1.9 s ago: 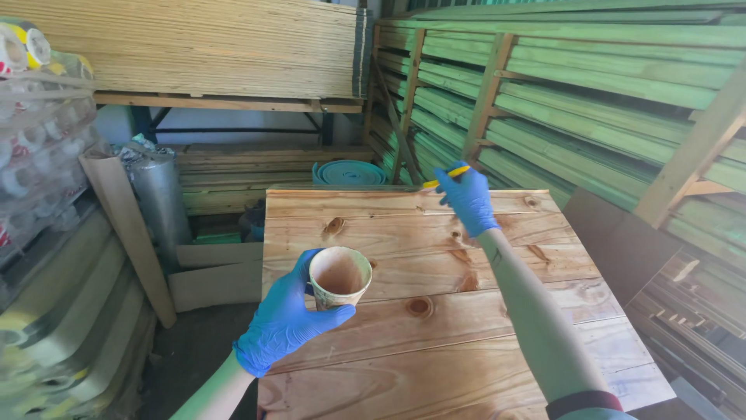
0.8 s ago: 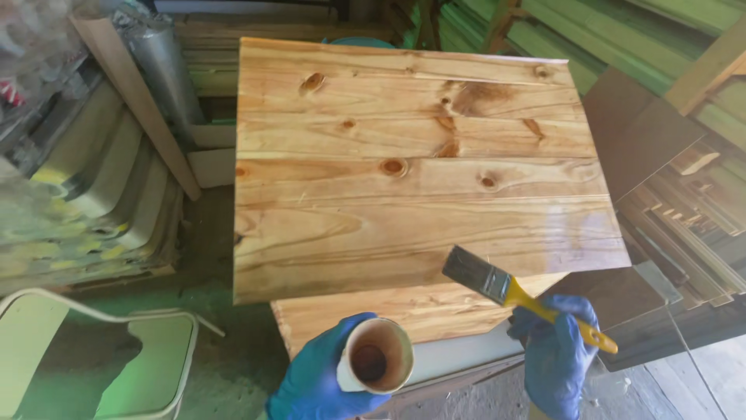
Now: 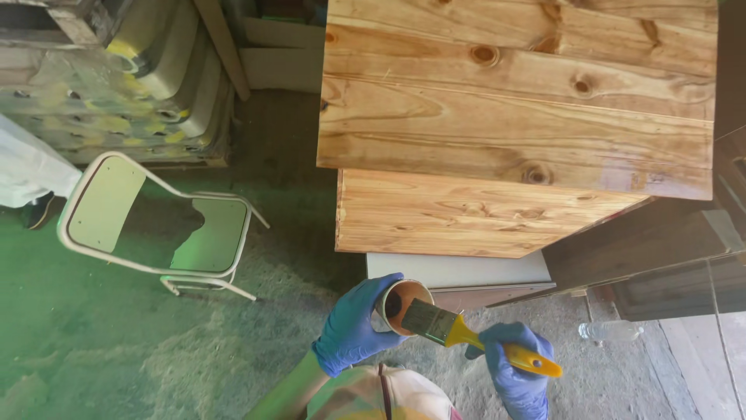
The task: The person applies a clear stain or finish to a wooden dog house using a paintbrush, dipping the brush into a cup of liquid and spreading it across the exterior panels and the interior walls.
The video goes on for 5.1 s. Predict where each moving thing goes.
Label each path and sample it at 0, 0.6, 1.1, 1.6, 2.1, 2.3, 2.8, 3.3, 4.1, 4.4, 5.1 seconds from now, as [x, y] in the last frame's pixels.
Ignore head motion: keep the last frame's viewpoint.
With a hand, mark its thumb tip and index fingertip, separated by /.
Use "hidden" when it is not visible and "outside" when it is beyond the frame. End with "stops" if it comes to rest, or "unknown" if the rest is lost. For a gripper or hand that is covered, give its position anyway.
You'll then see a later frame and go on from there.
paper cup: [404, 307] [448, 326] [452, 331] [447, 332] [432, 325] [428, 322] [424, 321] [404, 292] [388, 267] [381, 238] [351, 214]
paintbrush with yellow handle: [471, 336] [480, 346] [476, 345] [473, 341] [466, 329] [466, 331] [466, 333] [480, 311] [494, 269] [497, 190] [437, 145]
left hand: [409, 330]/[397, 276] [446, 342]/[445, 293] [454, 351]/[448, 302] [448, 346]/[442, 304] [433, 337]/[427, 299] [429, 335]/[421, 294] [429, 339]/[415, 295] [416, 310]/[398, 268] [396, 287]/[380, 242] [397, 255]/[375, 212] [364, 234]/[350, 196]
right hand: [491, 333]/[489, 337] [481, 337]/[482, 343] [476, 340]/[476, 343] [478, 336]/[483, 344] [472, 323]/[474, 333] [474, 327]/[473, 332] [474, 326]/[472, 333] [512, 319]/[497, 310] [512, 272]/[511, 269] [524, 191]/[516, 184] [447, 143]/[445, 139]

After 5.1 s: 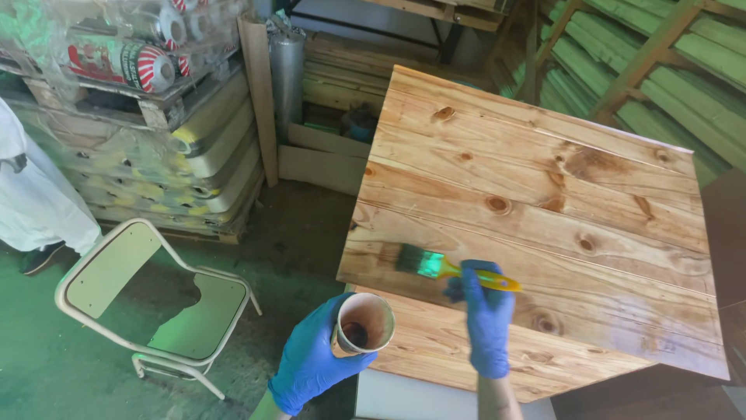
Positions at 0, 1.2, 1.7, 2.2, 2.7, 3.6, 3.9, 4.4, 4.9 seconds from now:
paper cup: [364, 324] [358, 330] [358, 338] [360, 336] [359, 332] [353, 294] [360, 276] [366, 269] [361, 270]
paintbrush with yellow handle: [455, 270] [475, 282] [469, 273] [466, 275] [488, 299] [480, 226] [530, 233] [484, 218] [441, 201]
left hand: [374, 348]/[366, 306] [361, 359]/[361, 305] [364, 365]/[359, 316] [365, 362]/[362, 312] [362, 360]/[361, 308] [359, 322]/[356, 270] [365, 304]/[361, 250] [370, 299]/[372, 245] [373, 291]/[374, 243]
right hand: [464, 269]/[463, 265] [492, 281]/[489, 278] [479, 270]/[478, 268] [488, 277]/[487, 273] [498, 293]/[494, 293] [490, 220]/[487, 220] [535, 223]/[531, 228] [485, 212]/[484, 240] [444, 190]/[441, 196]

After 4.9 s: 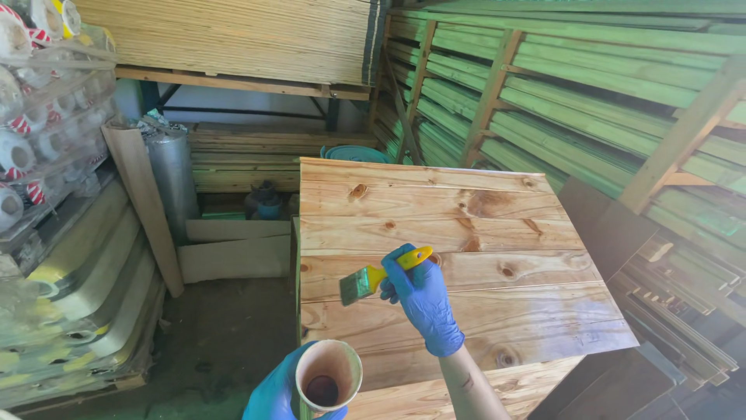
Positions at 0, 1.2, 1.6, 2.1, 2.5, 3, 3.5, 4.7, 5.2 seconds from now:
paper cup: [328, 377] [325, 375] [321, 373] [305, 375] [321, 383] outside outside [258, 337] [267, 302]
paintbrush with yellow handle: [382, 273] [360, 261] [365, 265] [450, 265] [393, 296] [439, 358] outside hidden hidden
left hand: [347, 396]/[332, 340] [337, 401]/[320, 344] [330, 402]/[315, 343] [315, 403]/[304, 344] [329, 412]/[319, 353] outside/[276, 390] outside/[223, 390] [255, 358]/[269, 316] [260, 317]/[283, 290]
right hand: [382, 263]/[381, 268] [357, 250]/[364, 277] [368, 251]/[368, 262] [454, 258]/[451, 274] [396, 289]/[392, 298] [468, 368]/[460, 358] outside unknown

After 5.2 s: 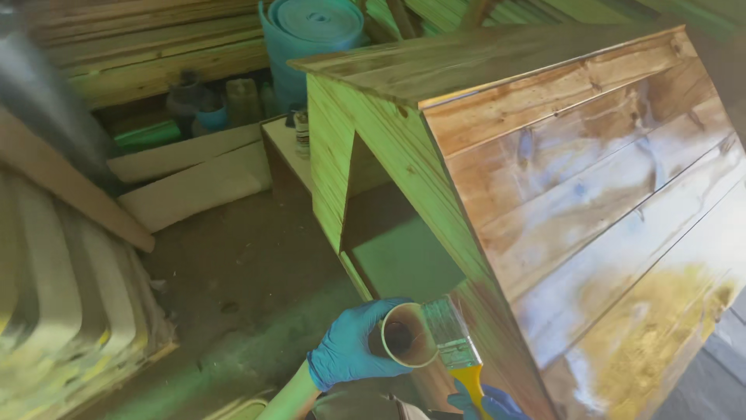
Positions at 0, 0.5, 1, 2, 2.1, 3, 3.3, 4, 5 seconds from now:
paper cup: [406, 335] [399, 302] [410, 354] [346, 328] [339, 326] [303, 317] [303, 320] [329, 283] [382, 236]
paintbrush with yellow handle: hidden hidden outside [353, 369] [346, 366] [305, 355] [300, 360] [331, 346] [399, 312]
left hand: [412, 363]/[413, 309] [391, 324]/[417, 280] [401, 370]/[429, 329] [334, 337]/[371, 313] [328, 333]/[363, 313] [297, 323]/[329, 300] [291, 327]/[326, 304] [314, 298]/[347, 266] [367, 257]/[399, 221]

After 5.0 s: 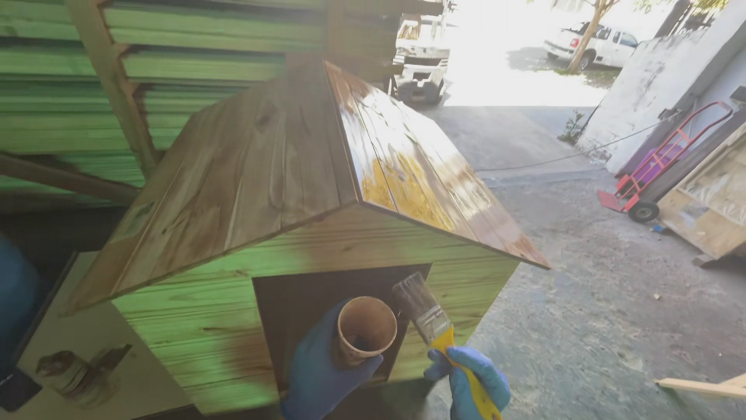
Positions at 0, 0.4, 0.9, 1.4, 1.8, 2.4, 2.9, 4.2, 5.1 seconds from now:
paper cup: [365, 329] [356, 338] [338, 343] [343, 347] [365, 342] [388, 350] [393, 360] [422, 355] [373, 357]
paintbrush with yellow handle: [445, 344] [414, 280] [428, 283] [416, 280] [476, 299] [500, 291] [474, 291] [557, 308] [463, 305]
left hand: [376, 354]/[360, 306] [369, 370]/[346, 315] [354, 373]/[328, 318] [360, 378]/[336, 323] [378, 372]/[360, 321] [398, 384]/[385, 329] [405, 392]/[394, 335] [431, 388]/[420, 333] [384, 387]/[369, 338]
right hand: [453, 367]/[449, 352] [416, 294]/[414, 278] [421, 289]/[423, 274] [411, 287]/[413, 273] [474, 301]/[474, 286] [496, 293]/[494, 280] [472, 293]/[469, 281] [563, 311]/[556, 300] [469, 313]/[462, 300]

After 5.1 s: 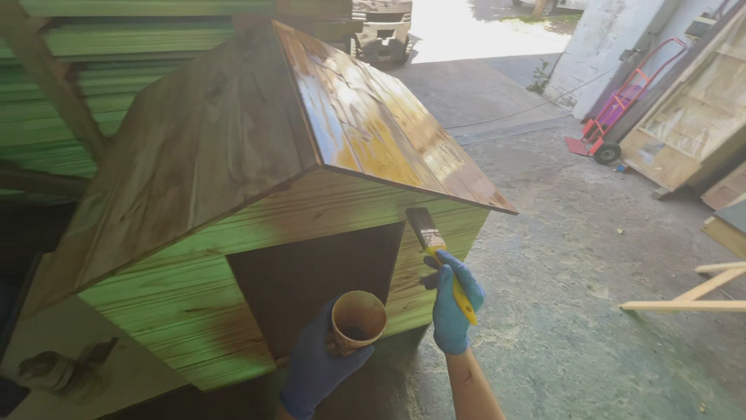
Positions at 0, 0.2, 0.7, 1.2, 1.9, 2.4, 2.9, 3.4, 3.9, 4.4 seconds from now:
paper cup: [358, 320] [343, 330] [310, 364] [286, 390] outside outside outside [295, 403] [254, 360] [232, 335]
paintbrush with yellow handle: [441, 259] [431, 278] [388, 316] [336, 339] outside outside outside [338, 400] [330, 357] [375, 249]
left hand: [371, 346]/[352, 302] [355, 355]/[333, 310] [330, 381]/[305, 345] [308, 392]/[270, 370] outside outside outside/[283, 412] outside/[281, 380] [271, 377]/[260, 340] [242, 366]/[232, 307]
right hand: [447, 266]/[440, 254] [439, 284]/[431, 274] [401, 306]/[390, 313] [339, 324]/[337, 337] outside outside outside [338, 391]/[341, 403] [340, 360]/[335, 358] [381, 261]/[381, 252]

